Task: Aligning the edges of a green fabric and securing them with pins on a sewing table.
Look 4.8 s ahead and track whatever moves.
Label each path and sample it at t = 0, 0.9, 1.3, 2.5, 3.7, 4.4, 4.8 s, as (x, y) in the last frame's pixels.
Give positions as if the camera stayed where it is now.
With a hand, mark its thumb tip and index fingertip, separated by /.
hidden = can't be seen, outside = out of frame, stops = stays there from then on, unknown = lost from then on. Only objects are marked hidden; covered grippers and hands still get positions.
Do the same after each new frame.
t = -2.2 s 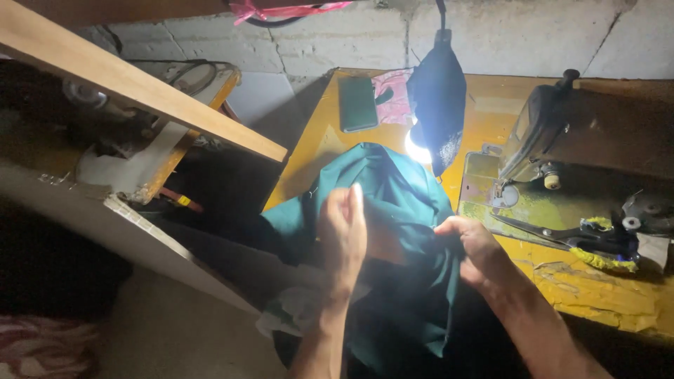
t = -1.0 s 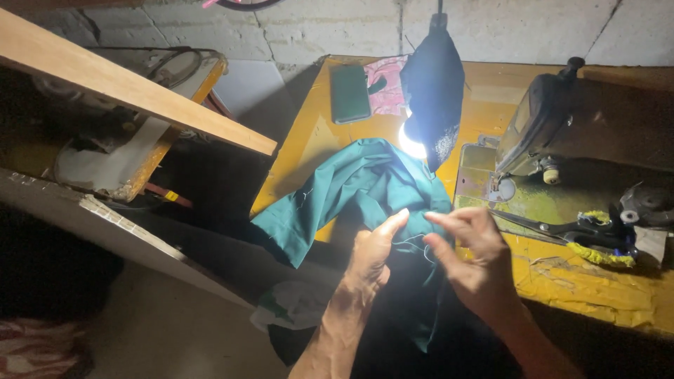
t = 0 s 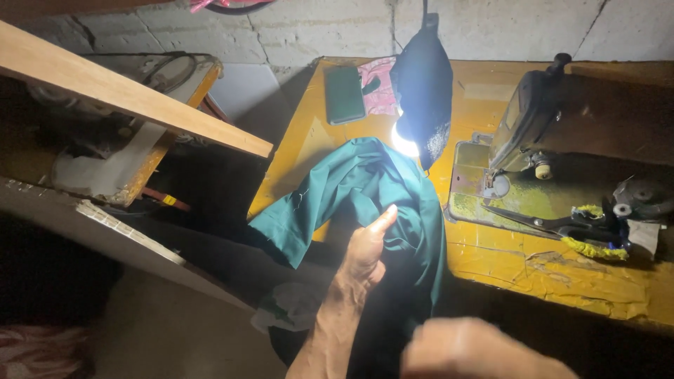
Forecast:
left hand: (397, 207)/(401, 211) (409, 189)/(386, 199) (415, 192)/(392, 183) (414, 208)/(395, 201) (403, 195)/(382, 180) (407, 193)/(386, 181) (391, 193)/(393, 205)
right hand: (411, 286)/(407, 291) (429, 208)/(431, 224) (430, 179)/(433, 207) (422, 208)/(417, 204) (418, 217)/(415, 212) (416, 210)/(423, 221) (398, 266)/(431, 278)

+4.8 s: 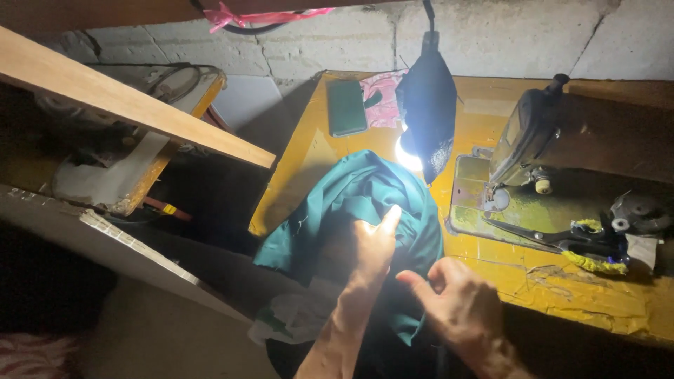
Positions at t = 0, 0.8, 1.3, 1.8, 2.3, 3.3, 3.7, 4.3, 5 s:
green fabric: (405, 244) (406, 239) (407, 272) (412, 272) stops
left hand: (394, 205)/(396, 218) (362, 211)/(361, 187) (411, 219)/(400, 221) (416, 207)/(393, 201) (427, 221)/(398, 210) (422, 217)/(397, 204) (423, 227)/(406, 220) (418, 222)/(396, 214) (414, 224)/(394, 211)
right hand: (401, 279)/(433, 291) (500, 246)/(469, 232) (418, 241)/(421, 240) (424, 228)/(428, 233) (426, 226)/(424, 232) (435, 220)/(432, 215) (425, 219)/(427, 226) (426, 224)/(426, 224) (426, 227)/(424, 221)

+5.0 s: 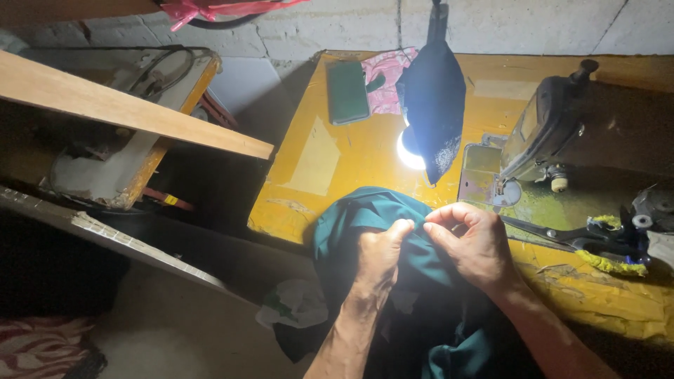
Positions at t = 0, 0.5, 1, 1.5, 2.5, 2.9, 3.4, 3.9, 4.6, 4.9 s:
green fabric: (419, 272) (419, 272) (420, 269) (419, 271) (414, 269) (411, 270) (410, 269) (408, 271) (378, 256) (414, 254)
left hand: (417, 224)/(397, 208) (420, 219)/(397, 204) (422, 214)/(395, 199) (417, 210)/(400, 205) (415, 224)/(393, 213) (406, 210)/(383, 204) (403, 219)/(382, 211) (404, 222)/(384, 221) (361, 243)/(369, 232) (354, 207)/(359, 204)
right hand: (430, 227)/(428, 220) (425, 217)/(425, 215) (428, 214)/(423, 211) (427, 216)/(428, 219) (420, 203)/(420, 201) (421, 215)/(419, 212) (408, 215)/(408, 214) (414, 222)/(407, 213) (406, 242)/(397, 256) (386, 280)/(376, 281)

